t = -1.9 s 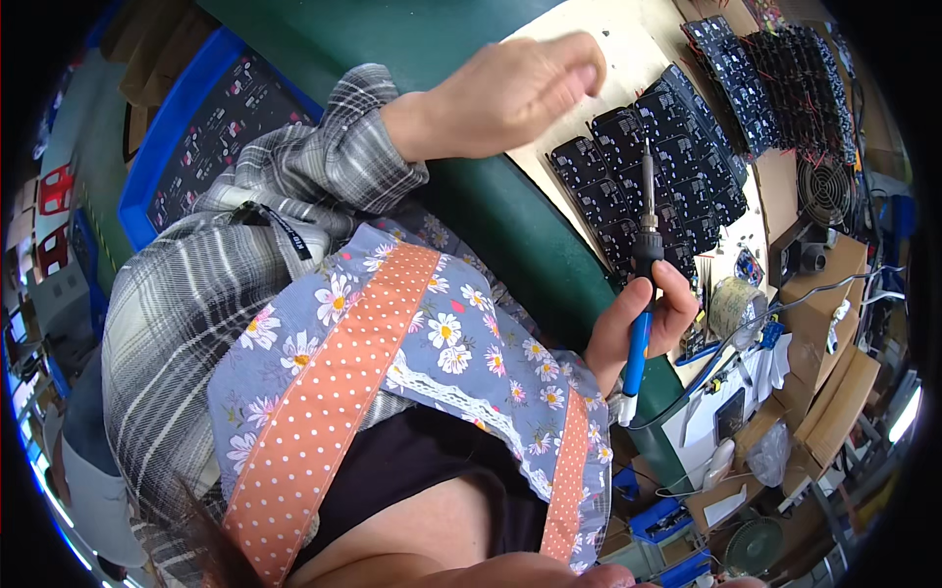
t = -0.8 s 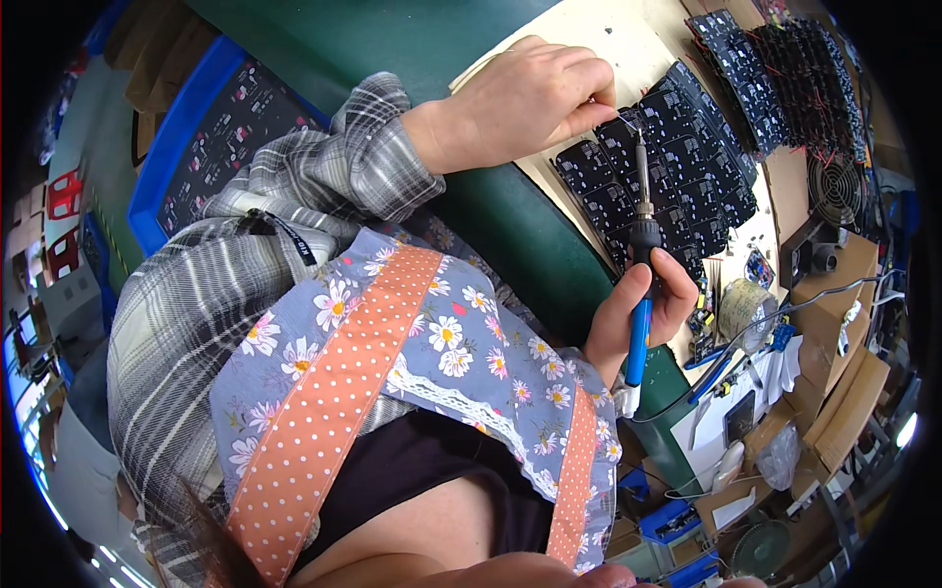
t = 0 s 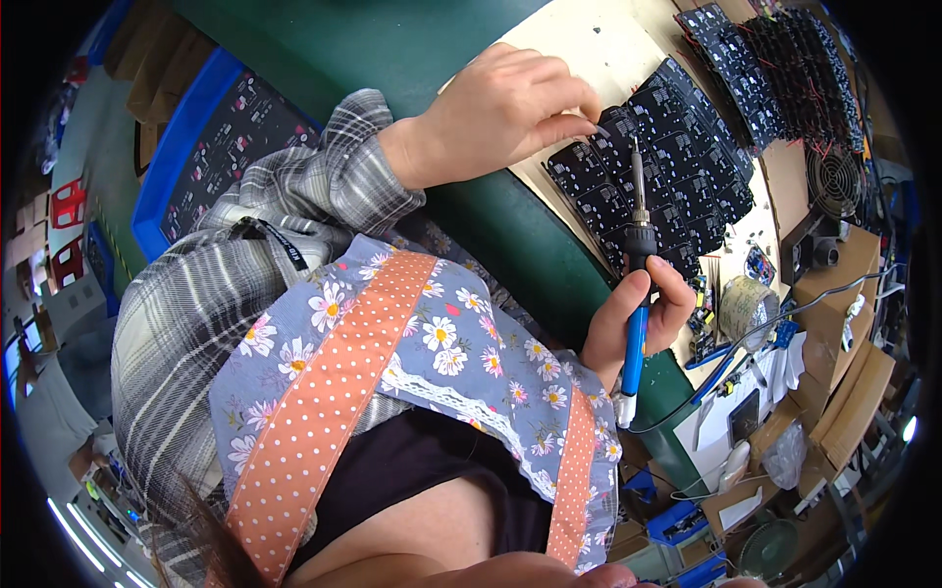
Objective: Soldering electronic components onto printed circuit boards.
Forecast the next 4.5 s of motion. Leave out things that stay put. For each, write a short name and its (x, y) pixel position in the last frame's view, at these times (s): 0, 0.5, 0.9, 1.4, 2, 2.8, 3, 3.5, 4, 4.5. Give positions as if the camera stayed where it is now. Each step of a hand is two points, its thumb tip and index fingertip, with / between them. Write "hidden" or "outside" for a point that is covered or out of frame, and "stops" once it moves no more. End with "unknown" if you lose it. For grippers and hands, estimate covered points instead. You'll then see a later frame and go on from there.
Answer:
blue-handled soldering iron: (640, 259) (645, 262) (695, 319) (664, 320) (647, 290) (647, 297) stops
thin solder wire: (596, 128) (606, 125) (578, 95) (624, 168) (650, 171) (622, 196) (622, 191) (628, 177) (639, 180) (628, 180)
left hand: (584, 130)/(577, 113) (594, 125)/(583, 112) (570, 105)/(555, 96) (607, 160)/(605, 157) (627, 168)/(630, 162) (603, 192)/(611, 181) (606, 186)/(612, 178) (611, 172)/(612, 163) (623, 174)/(623, 168) (611, 173)/(611, 167)
right hand: (632, 268)/(656, 264) (643, 273)/(659, 265) (705, 339)/(711, 330) (658, 339)/(673, 332) (644, 302)/(661, 294) (640, 307)/(659, 302) (643, 308)/(661, 303) (641, 304)/(662, 301) (648, 311)/(665, 302) (654, 310)/(668, 303)

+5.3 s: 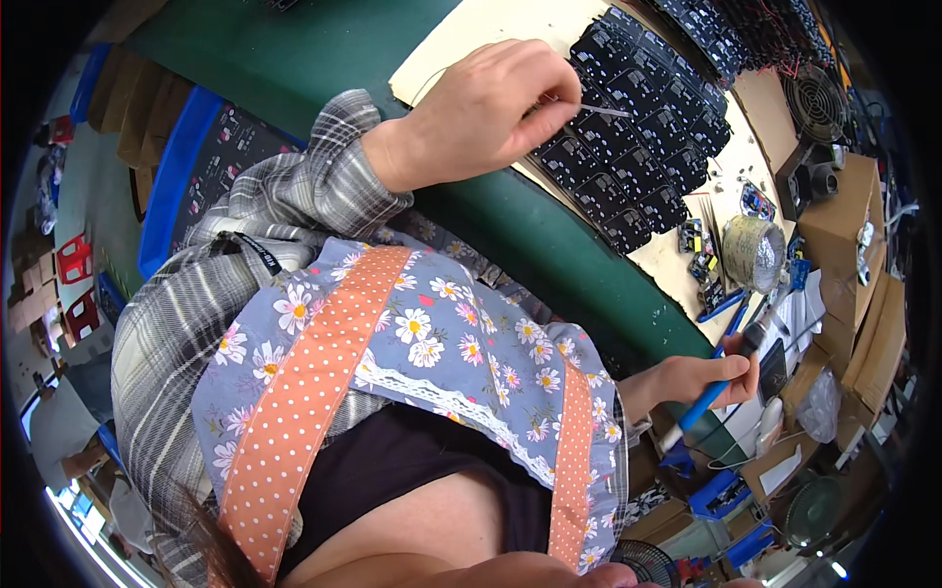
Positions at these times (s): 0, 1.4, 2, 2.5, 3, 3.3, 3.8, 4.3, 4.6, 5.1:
blue-handled soldering iron: (748, 347) (653, 275) (667, 300) (679, 315) (661, 290) (661, 295) (676, 321) (736, 336) (679, 295) (674, 294)
thin solder wire: (581, 106) (608, 153) (599, 143) (628, 173) (641, 177) (627, 188) (588, 151) (634, 183) (652, 180) (652, 189)
left hand: (567, 109)/(565, 95) (590, 149)/(592, 139) (581, 138)/(583, 127) (608, 165)/(615, 158) (626, 172)/(627, 165) (612, 180)/(616, 175) (573, 149)/(573, 142) (618, 178)/(619, 167) (643, 172)/(635, 165) (645, 183)/(634, 171)
right hand: (747, 355)/(749, 352) (656, 287)/(668, 280) (672, 315)/(684, 309) (683, 333)/(690, 324) (664, 303)/(674, 298) (668, 308)/(677, 303) (688, 335)/(694, 327) (739, 352)/(739, 347) (679, 310)/(693, 304) (676, 304)/(690, 298)

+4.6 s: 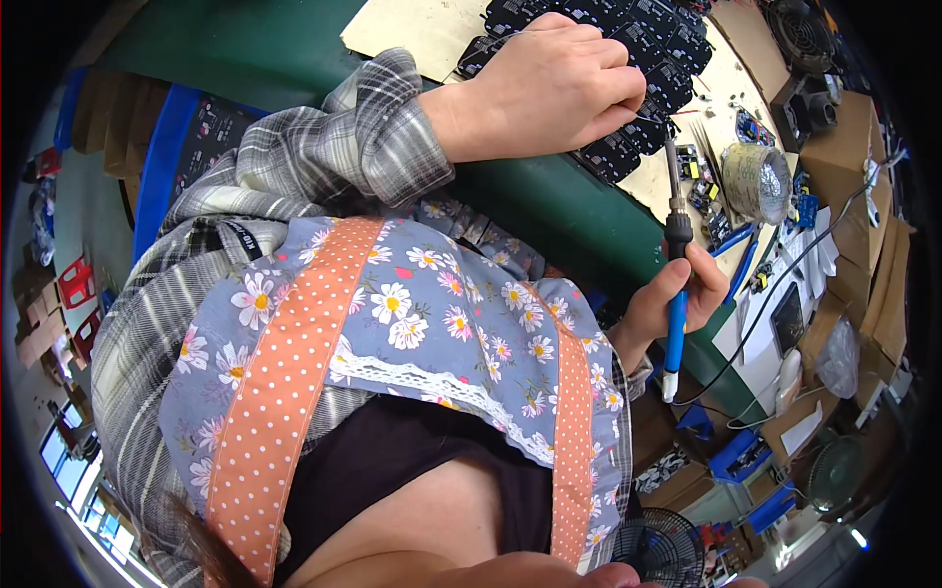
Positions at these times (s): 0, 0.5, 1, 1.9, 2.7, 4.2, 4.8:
blue-handled soldering iron: (679, 243) (673, 242) (758, 266) (647, 255) (625, 211) (618, 225) (619, 211)
thin solder wire: (637, 118) (638, 127) (604, 105) (554, 102) (534, 84) (522, 90) (552, 93)
left hand: (626, 110)/(616, 103) (629, 122)/(615, 109) (592, 98)/(593, 84) (538, 99)/(535, 90) (520, 82)/(514, 72) (508, 90)/(505, 81) (540, 92)/(534, 80)
right hand: (680, 260)/(694, 252) (676, 253)/(691, 246) (761, 279)/(764, 277) (662, 272)/(670, 260) (630, 225)/(645, 215) (618, 241)/(635, 228) (617, 222)/(636, 216)

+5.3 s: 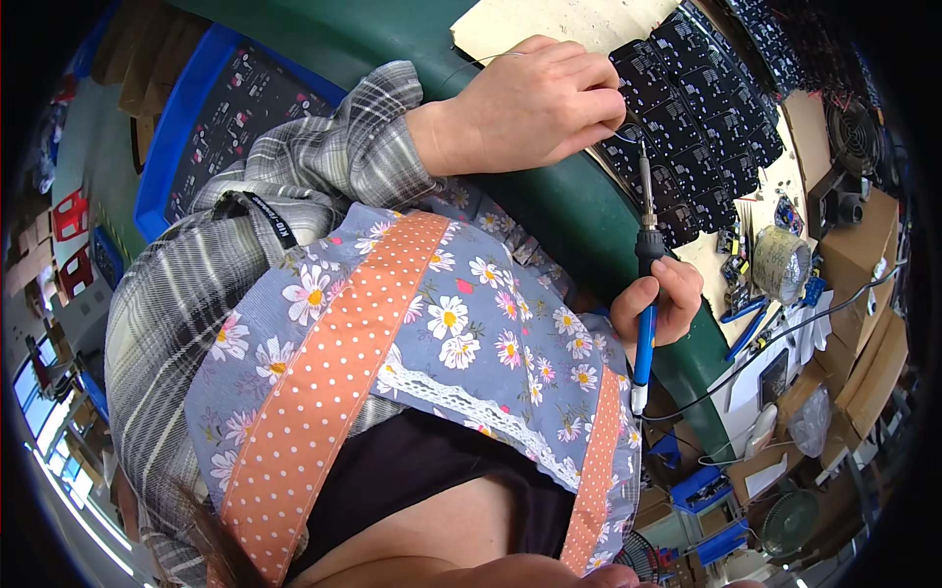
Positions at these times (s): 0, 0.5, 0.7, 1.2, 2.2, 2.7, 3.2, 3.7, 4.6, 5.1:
blue-handled soldering iron: (650, 259) (649, 259) (651, 261) (657, 272) (681, 294) (678, 285) (736, 304) (719, 286) stops
thin solder wire: (615, 134) (602, 123) (603, 128) (604, 132) (647, 171) (662, 173) (548, 12) (496, 107) (547, 100) hidden
black circuit board panel: (640, 173) (640, 173) (640, 173) (640, 173) (640, 173) (640, 173) (668, 181) (597, 211) (621, 230) (626, 228)
left hand: (603, 128)/(603, 117) (589, 120)/(590, 109) (587, 119)/(590, 113) (587, 125)/(589, 116) (634, 163)/(636, 153) (655, 168)/(650, 159) (646, 137)/(689, 105) (542, 193)/(580, 192) (574, 206)/(621, 202) (579, 238)/(623, 199)

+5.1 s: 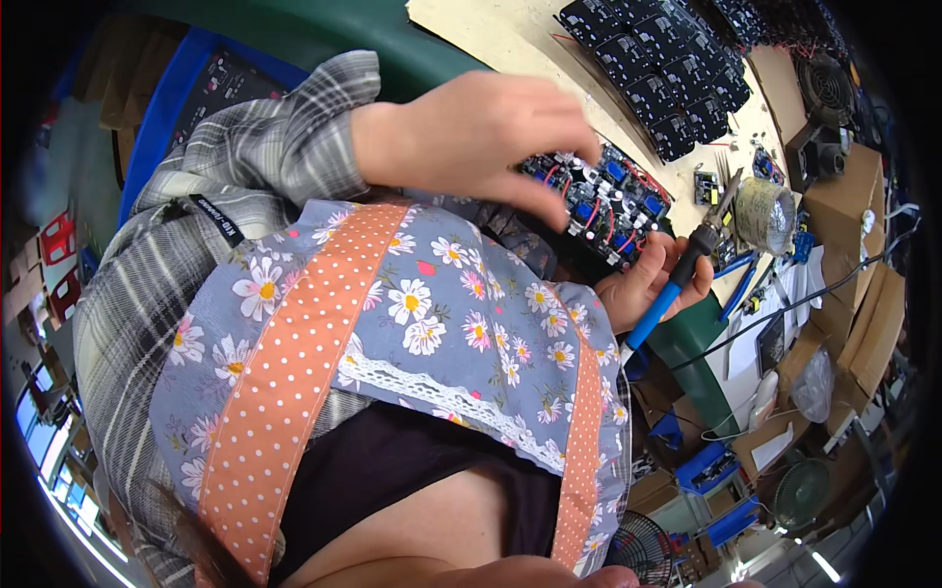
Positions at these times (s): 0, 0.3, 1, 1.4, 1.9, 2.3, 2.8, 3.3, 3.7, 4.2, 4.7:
blue-handled soldering iron: (698, 248) (736, 236) (714, 195) (690, 194) (645, 199) (645, 225) (631, 213) (628, 208) (631, 211) (701, 185) (716, 171)
thin solder wire: hidden hidden hidden hidden hidden (542, 106) (563, 113) (531, 93) (505, 38) outside outside
black circuit board panel: (589, 191) (609, 173) (658, 104) (620, 128) (569, 136) (567, 139) (567, 139) (567, 139) (573, 139) (624, 124) (634, 111)
left hand: (540, 205)/(580, 160) (604, 163)/(636, 119) (652, 91)/(651, 70) (578, 77)/(597, 54) (509, 121)/(539, 95) (530, 108)/(526, 94) (552, 111)/(549, 98) (532, 94)/(531, 82) (518, 155)/(561, 105) (586, 92)/(579, 53) (589, 70)/(618, 48)
right hand: (652, 242)/(702, 260) (697, 222)/(744, 242) (646, 179)/(714, 195) (632, 184)/(686, 201) (570, 234)/(646, 210) (657, 236)/(664, 225) (640, 221)/(649, 215) (642, 216)/(649, 211) (646, 218)/(650, 216) (631, 181)/(701, 184) (648, 161)/(718, 175)

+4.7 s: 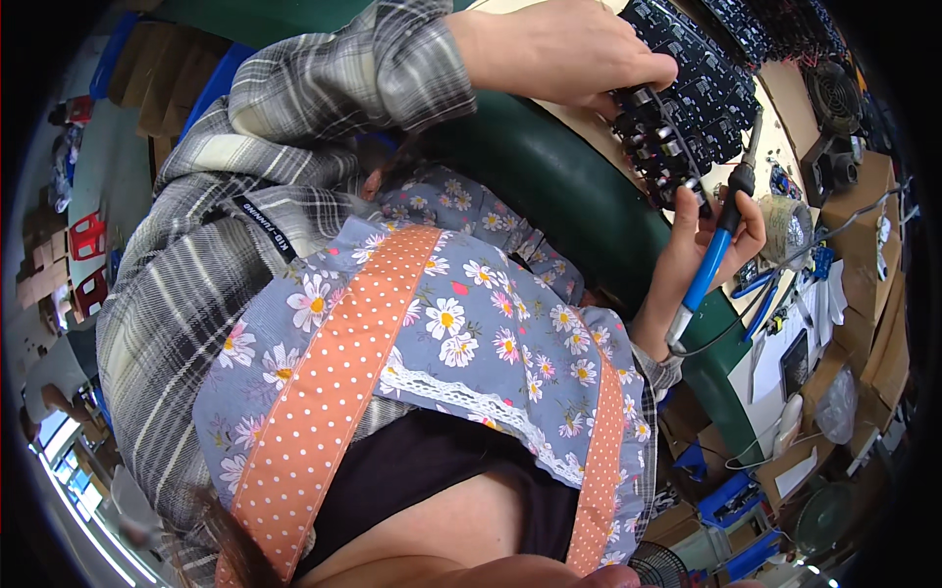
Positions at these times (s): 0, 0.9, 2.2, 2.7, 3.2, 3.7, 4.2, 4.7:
blue-handled soldering iron: (736, 194) (645, 246) (623, 267) (622, 271) (622, 278) (619, 272) (622, 270) (683, 292)
thin solder wire: (490, 28) (478, 61) (465, 52) (469, 51) (468, 52) (465, 53) (467, 56) (459, 70)
black circuit board panel: (656, 140) (561, 180) (559, 206) stops
left hand: (613, 101)/(638, 78) (541, 136)/(547, 129) (530, 154)/(530, 151) (532, 151)/(532, 150) (530, 153)/(531, 155) (530, 151)/(531, 156) (529, 153)/(529, 155) (528, 160)/(533, 159)
right hand: (672, 188)/(738, 198) (662, 260)/(663, 247) (625, 274)/(643, 268) (627, 280)/(643, 274) (624, 284)/(640, 281) (621, 285)/(636, 278) (630, 274)/(640, 272) (701, 304)/(705, 297)

